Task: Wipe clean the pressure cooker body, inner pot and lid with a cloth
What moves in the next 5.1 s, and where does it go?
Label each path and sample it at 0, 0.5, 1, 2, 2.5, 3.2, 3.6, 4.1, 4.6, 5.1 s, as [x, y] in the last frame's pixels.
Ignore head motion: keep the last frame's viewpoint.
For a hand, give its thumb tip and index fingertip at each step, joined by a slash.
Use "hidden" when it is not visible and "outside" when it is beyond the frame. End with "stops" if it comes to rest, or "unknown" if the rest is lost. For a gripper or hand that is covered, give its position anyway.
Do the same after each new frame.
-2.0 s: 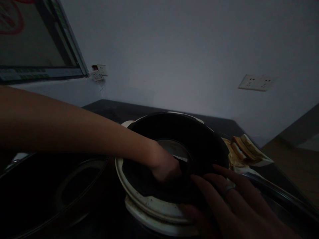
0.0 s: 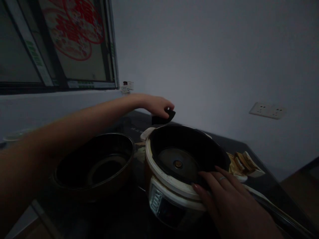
dark cleaning cloth: [163, 118] [151, 130] [157, 129] [147, 136] [157, 123] [151, 138] [158, 124] [174, 121] [184, 123] [197, 128]
left hand: [164, 118]/[168, 118] [156, 135]/[156, 135] [156, 131]/[160, 123] [151, 139]/[155, 129] [161, 125]/[164, 127] [155, 141]/[159, 130] [163, 126]/[166, 122] [181, 118]/[182, 123] [198, 128]/[197, 127] [207, 136]/[209, 135]
right hand: [199, 186]/[197, 178] [203, 187]/[195, 178] [198, 187]/[195, 180] [202, 188]/[193, 181] [200, 185]/[194, 178] [213, 195]/[192, 182] [203, 188]/[193, 182] [193, 184]/[189, 175] [190, 180]/[191, 176] [191, 182]/[191, 179]

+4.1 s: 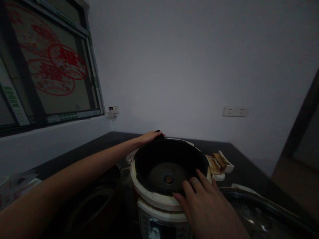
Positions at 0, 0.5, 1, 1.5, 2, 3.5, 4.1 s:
dark cleaning cloth: [159, 136] [168, 137] [180, 139] [172, 137] [191, 142] [199, 149] [189, 149]
left hand: [163, 132]/[166, 136] [180, 139]/[181, 138] [189, 144]/[192, 143] [174, 137]/[173, 141] [196, 144]/[194, 146] [206, 152]/[206, 150] [196, 146]/[200, 142]
right hand: [181, 196]/[177, 188] [177, 192]/[179, 188] [176, 193]/[178, 191] [177, 192]/[178, 190] [175, 192]/[177, 191] [185, 194]/[184, 185] [199, 162]/[199, 142]

